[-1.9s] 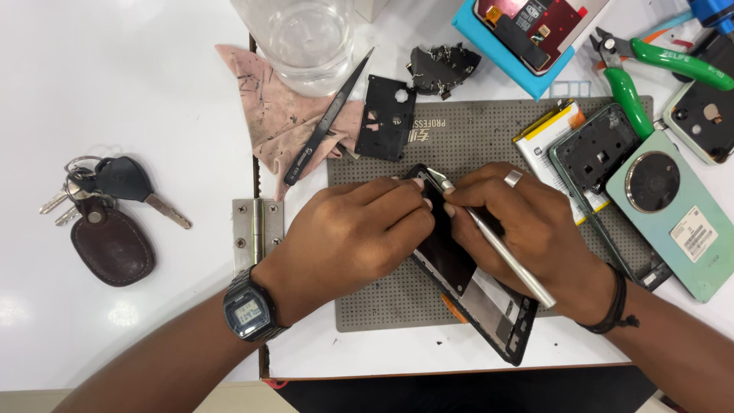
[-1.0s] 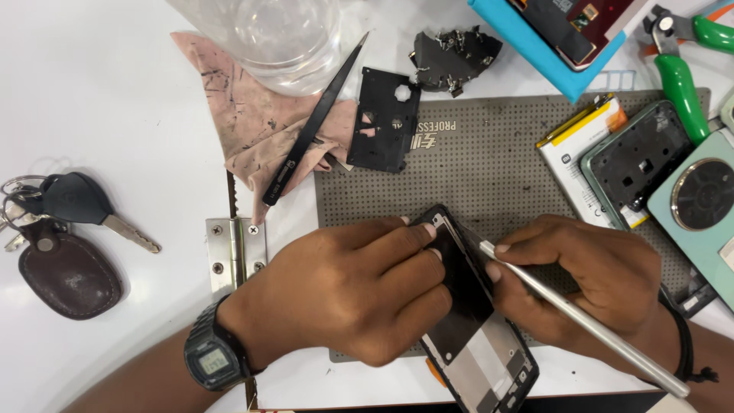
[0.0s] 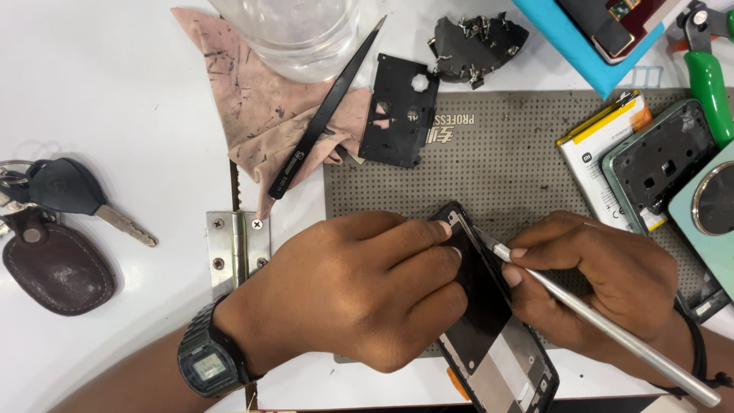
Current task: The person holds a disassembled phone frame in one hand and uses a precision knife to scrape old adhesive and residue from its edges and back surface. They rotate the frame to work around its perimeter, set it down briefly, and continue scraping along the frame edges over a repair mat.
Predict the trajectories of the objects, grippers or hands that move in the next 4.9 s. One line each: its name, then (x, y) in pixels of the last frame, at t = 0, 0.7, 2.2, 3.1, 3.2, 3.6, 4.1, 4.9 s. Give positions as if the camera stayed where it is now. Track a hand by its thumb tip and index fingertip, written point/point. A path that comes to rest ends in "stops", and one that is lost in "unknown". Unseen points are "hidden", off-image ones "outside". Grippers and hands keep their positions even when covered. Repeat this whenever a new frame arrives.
silver precision knife: (596, 319) (579, 333) (590, 320) (623, 335) (604, 321) (629, 335) stops
left hand: (443, 282)/(418, 290) (446, 294)/(422, 299) (447, 290)/(426, 298) (453, 298)/(432, 299) (452, 296)/(431, 298) (454, 297)/(431, 304) (453, 297)/(432, 299) (453, 296)/(436, 298)
right hand: (504, 267)/(532, 259) (499, 282)/(526, 272) (503, 270)/(528, 259) (517, 280)/(535, 263) (514, 274)/(533, 259) (524, 278)/(540, 267) (526, 272)/(545, 265) (529, 274)/(543, 263)

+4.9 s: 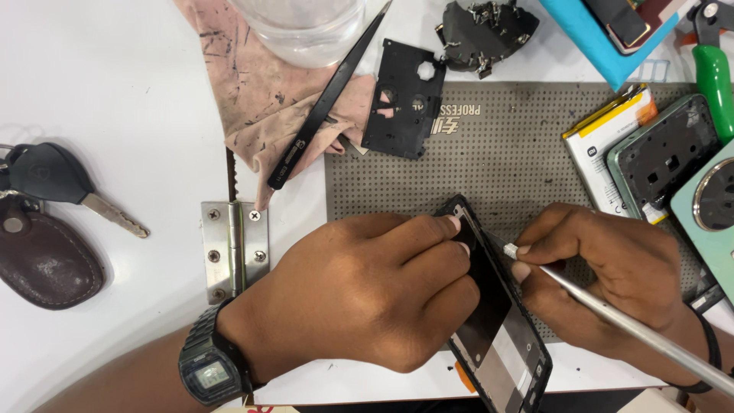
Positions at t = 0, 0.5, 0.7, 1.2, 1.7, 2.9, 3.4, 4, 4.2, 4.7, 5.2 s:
black phone frame: (487, 310) (489, 311) (492, 311) (493, 313) (495, 316) (496, 314) (503, 318) (507, 318) (501, 315) (515, 324) (511, 323)
silver precision knife: (622, 320) (625, 308) (615, 304) (597, 298) (588, 306) (599, 312) (586, 307) (584, 306) (579, 304) (567, 292) (572, 289)
left hand: (452, 284)/(436, 286) (455, 283)/(434, 288) (456, 284)/(433, 291) (459, 282)/(434, 290) (459, 284)/(438, 289) (458, 283)/(437, 292) (457, 283)/(437, 293) (462, 282)/(444, 291) (461, 283)/(440, 291) (451, 271)/(453, 267) (447, 275)/(455, 263)
right hand: (523, 264)/(536, 253) (526, 268)/(541, 253) (521, 260)/(536, 248) (512, 256)/(531, 242) (507, 261)/(530, 250) (511, 260)/(535, 248) (509, 261)/(528, 247) (505, 259)/(529, 245) (503, 256)/(526, 243) (494, 251)/(515, 233) (490, 257)/(509, 237)

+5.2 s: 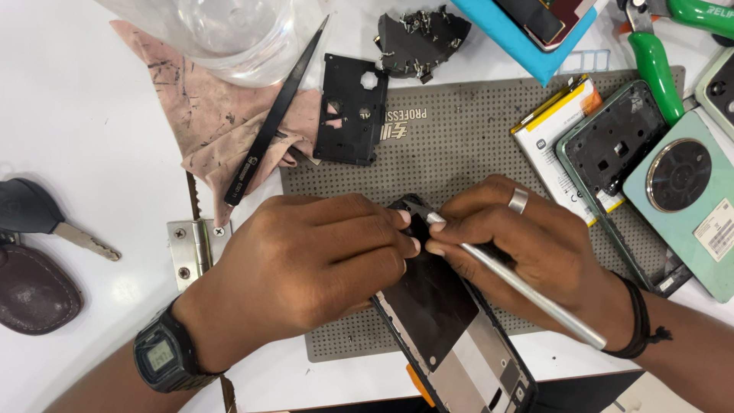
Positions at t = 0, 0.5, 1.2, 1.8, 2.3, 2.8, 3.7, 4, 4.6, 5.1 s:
black phone frame: (445, 312) (440, 310) (425, 308) (428, 304) (437, 309) (428, 303) (421, 305) (426, 303) stops
silver precision knife: (510, 276) (498, 297) (531, 319) (508, 298) (526, 314) (537, 319) (537, 308) (530, 305) (519, 302) (527, 307)
left hand: (389, 272)/(391, 260) (394, 286)/(380, 287) (397, 286)/(373, 292) (397, 284)/(373, 291) (399, 275)/(379, 286) (399, 277)/(378, 285) (394, 280)/(383, 278) (395, 275)/(375, 284) (400, 271)/(377, 284) (401, 263)/(380, 278)
right hand: (438, 252)/(450, 232) (440, 249)/(451, 232) (464, 266)/(482, 254) (448, 251)/(458, 237) (460, 252)/(471, 245) (478, 266)/(487, 259) (457, 250)/(479, 239) (453, 254)/(476, 244) (454, 252)/(470, 240) (456, 251)/(468, 232)

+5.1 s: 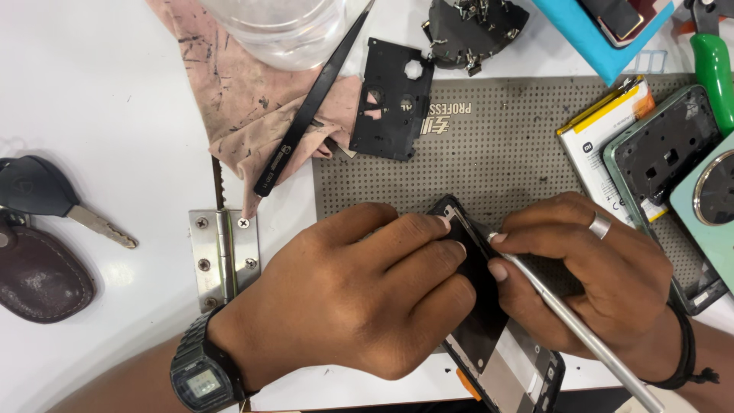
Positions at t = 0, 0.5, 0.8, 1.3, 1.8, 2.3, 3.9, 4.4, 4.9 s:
black phone frame: (486, 315) (484, 312) (484, 312) (564, 412) outside outside outside hidden hidden
silver precision knife: (573, 320) (568, 314) (559, 308) (585, 330) (629, 359) (679, 347) (672, 333) hidden hidden
left hand: (452, 270)/(429, 284) (452, 270)/(428, 282) (457, 272)/(430, 287) (496, 334)/(541, 320) outside outside outside/(635, 387) outside unknown
right hand: (496, 257)/(511, 238) (495, 258)/(511, 242) (490, 251)/(509, 240) (525, 282)/(540, 270) (583, 337)/(595, 312) (641, 326)/(655, 287) (638, 319)/(630, 281) unknown

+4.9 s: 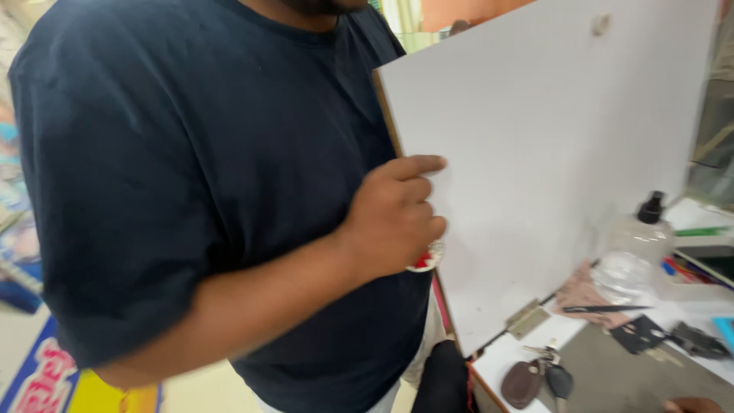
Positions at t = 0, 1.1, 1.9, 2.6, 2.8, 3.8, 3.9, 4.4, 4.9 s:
black phone frame: hidden outside (586, 400) outside outside outside outside outside outside
left hand: (428, 223)/(427, 223) outside/(588, 386) outside/(586, 378) outside/(564, 412) outside outside outside outside outside
right hand: (652, 368)/(670, 372) (671, 411)/(682, 398) outside outside outside outside outside outside outside

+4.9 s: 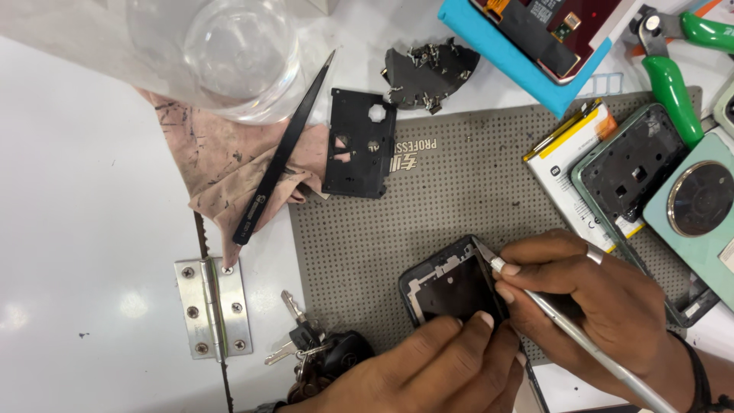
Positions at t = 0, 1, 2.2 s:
silver precision knife: (573, 334) (568, 339) (548, 342)
left hand: (482, 371)/(500, 350) (475, 355)/(487, 341) (482, 362)/(489, 351)
right hand: (501, 289)/(520, 273) (515, 297)/(521, 287) (495, 301)/(512, 293)

